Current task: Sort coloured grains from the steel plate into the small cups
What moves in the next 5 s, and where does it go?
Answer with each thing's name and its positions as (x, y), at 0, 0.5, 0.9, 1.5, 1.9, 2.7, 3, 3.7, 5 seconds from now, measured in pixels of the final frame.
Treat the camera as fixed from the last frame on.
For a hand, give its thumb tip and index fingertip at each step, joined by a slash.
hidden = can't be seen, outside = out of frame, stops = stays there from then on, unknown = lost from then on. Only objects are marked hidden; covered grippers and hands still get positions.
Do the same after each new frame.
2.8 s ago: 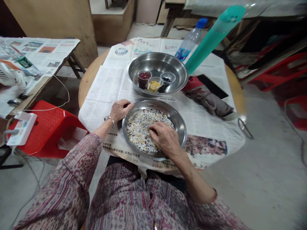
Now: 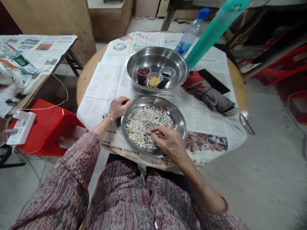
right hand: (153, 134)/(151, 134) (151, 134)/(149, 133) (152, 134)/(151, 135) (154, 133)/(152, 134) (150, 134)/(148, 133) (153, 134)/(150, 135) (152, 134)/(150, 136) (164, 126)/(163, 126) (147, 136)/(147, 137)

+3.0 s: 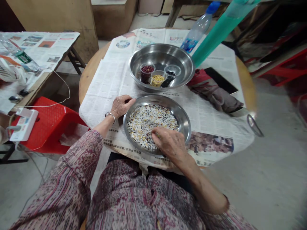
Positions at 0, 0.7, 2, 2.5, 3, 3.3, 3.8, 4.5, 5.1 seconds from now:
right hand: (155, 133)/(153, 135) (167, 125)/(166, 125) (149, 135)/(149, 136) (168, 124)/(168, 128) (164, 137)/(161, 138) (167, 140)/(165, 141) (164, 140)/(162, 138) (165, 139)/(164, 142) (167, 129)/(162, 131)

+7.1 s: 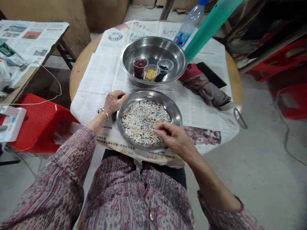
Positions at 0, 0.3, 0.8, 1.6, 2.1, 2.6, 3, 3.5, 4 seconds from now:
small handful of red beans: hidden hidden hidden hidden hidden hidden (164, 125) (164, 107) (157, 102)
right hand: (155, 130)/(156, 134) (167, 125)/(166, 125) (158, 134)/(155, 134) (160, 132)/(158, 134) (157, 135)/(157, 138) (155, 134)/(156, 138) (163, 122)/(164, 118) (168, 100)/(160, 95) (164, 92)/(155, 89)

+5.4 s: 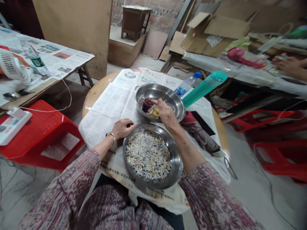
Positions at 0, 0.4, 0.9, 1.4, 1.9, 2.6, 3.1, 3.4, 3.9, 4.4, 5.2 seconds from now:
left hand: (136, 125)/(134, 127) (136, 125)/(134, 127) (136, 124)/(134, 125) (139, 149)/(145, 146) (160, 170)/(163, 169) (154, 148)/(154, 147) (154, 147)/(155, 148) (142, 148)/(144, 147) (154, 169)/(152, 168) (157, 141)/(158, 137) (149, 161)/(145, 161)
right hand: (157, 99)/(151, 101) (179, 117)/(173, 115) (177, 148)/(177, 142) (179, 148)/(178, 142) stops

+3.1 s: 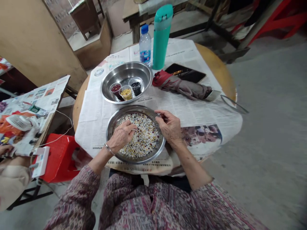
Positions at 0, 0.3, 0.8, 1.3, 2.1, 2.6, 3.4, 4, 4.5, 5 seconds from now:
left hand: (133, 130)/(137, 130) (123, 136)/(126, 134) (139, 149)/(139, 148) (134, 123)/(135, 119) (129, 145)/(129, 146) (131, 135)/(132, 136) (127, 133)/(128, 134) (126, 138)/(128, 138) (125, 146)/(128, 145) (129, 140)/(131, 140)

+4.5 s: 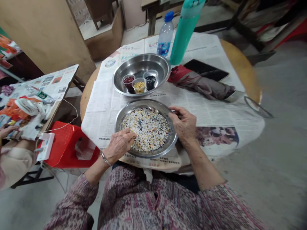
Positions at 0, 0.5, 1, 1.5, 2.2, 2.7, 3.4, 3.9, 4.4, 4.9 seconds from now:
left hand: (133, 139)/(136, 138) (138, 133)/(140, 134) (138, 124)/(138, 127) (125, 81)/(127, 82) (132, 121)/(134, 119) (135, 116)/(137, 115) (130, 107)/(130, 108) (125, 77)/(125, 75) (129, 115)/(131, 114) (146, 123)/(148, 122)

